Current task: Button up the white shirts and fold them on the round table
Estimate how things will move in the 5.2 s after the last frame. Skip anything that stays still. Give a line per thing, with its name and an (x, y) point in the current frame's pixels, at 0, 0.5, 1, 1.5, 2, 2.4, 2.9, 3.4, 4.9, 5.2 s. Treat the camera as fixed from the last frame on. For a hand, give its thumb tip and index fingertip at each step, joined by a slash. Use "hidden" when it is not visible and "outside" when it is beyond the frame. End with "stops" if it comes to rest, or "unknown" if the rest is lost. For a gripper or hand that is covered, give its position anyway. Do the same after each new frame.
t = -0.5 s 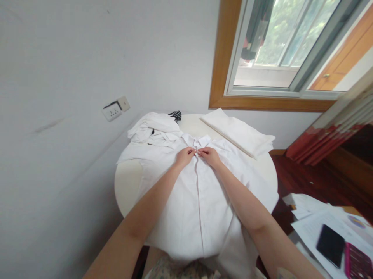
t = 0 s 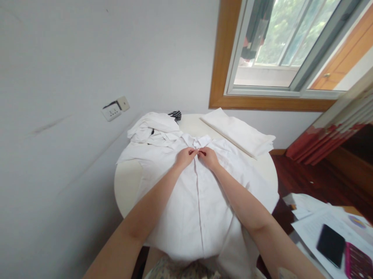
left hand: (197, 150)/(196, 153) (194, 149)/(194, 153) (194, 149)/(195, 153) (194, 150)/(194, 156) (192, 163)/(193, 164) (192, 168)/(195, 166) (194, 169)/(197, 166) (198, 168)/(196, 166) (196, 166)/(196, 167) (195, 164)/(196, 167)
right hand: (200, 152)/(196, 155) (198, 151)/(196, 153) (198, 150)/(197, 154) (198, 149)/(198, 155) (197, 167)/(201, 167) (197, 174)/(199, 166) (202, 170)/(202, 167) (204, 169)/(204, 171) (201, 166)/(201, 169) (202, 167)/(199, 170)

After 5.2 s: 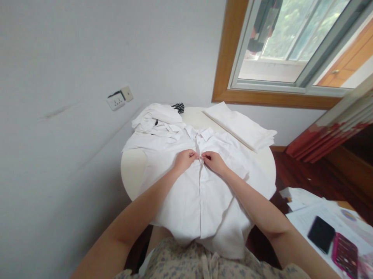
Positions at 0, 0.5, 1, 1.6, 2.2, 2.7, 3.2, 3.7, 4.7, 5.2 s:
left hand: (197, 155)/(198, 157) (198, 155)/(198, 155) (198, 155)/(199, 154) (199, 156)/(199, 154) (198, 156)/(199, 155) (197, 156)/(197, 155) (196, 155)/(197, 152) (198, 157)/(198, 153) (187, 143)/(187, 139) (183, 134)/(178, 133)
right hand: (203, 157)/(201, 160) (202, 157)/(200, 159) (202, 157)/(199, 158) (203, 157)/(197, 157) (201, 157)/(199, 157) (202, 158)/(198, 157) (201, 154)/(200, 157) (201, 154)/(201, 157) (213, 145)/(209, 142) (217, 135)/(218, 134)

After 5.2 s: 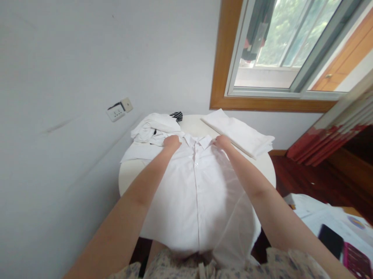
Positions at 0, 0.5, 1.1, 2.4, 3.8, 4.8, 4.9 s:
white button-up shirt: (196, 187) (196, 173) (195, 173) (195, 173) (197, 176) (198, 178) (199, 183)
left hand: (181, 143)/(177, 142) (172, 119)/(170, 118) (192, 153)/(192, 147) (187, 178)/(187, 167) (223, 236)/(229, 218) (231, 266)/(241, 248) (228, 260)/(238, 241)
right hand: (216, 142)/(217, 141) (220, 122)/(218, 120) (197, 152)/(199, 146) (212, 175)/(213, 163) (245, 228)/(239, 201) (268, 227)/(259, 207) (250, 205)/(242, 190)

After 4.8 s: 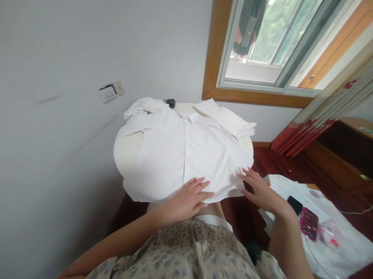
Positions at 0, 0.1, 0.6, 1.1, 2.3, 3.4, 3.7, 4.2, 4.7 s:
left hand: (207, 206)/(216, 196) (205, 202)/(215, 191) (169, 167)/(171, 156) (163, 158)/(164, 147) (190, 143)/(190, 135) (187, 137)/(187, 130) (178, 129)/(178, 124) (180, 137)/(180, 131) (179, 137)/(181, 135)
right hand: (240, 186)/(235, 173) (227, 170)/(222, 160) (207, 166)/(208, 154) (220, 159)/(220, 153) (218, 112)/(220, 112) (196, 127)/(198, 123) (188, 129)/(190, 124) (193, 136)/(195, 130) (186, 144)/(190, 146)

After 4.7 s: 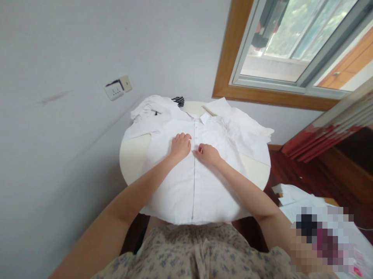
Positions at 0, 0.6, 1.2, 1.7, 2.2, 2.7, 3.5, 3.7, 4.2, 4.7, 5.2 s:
left hand: (189, 142)/(191, 139) (190, 146)/(192, 146) (198, 154)/(197, 152) (198, 153)/(195, 153) (197, 152)/(196, 155) stops

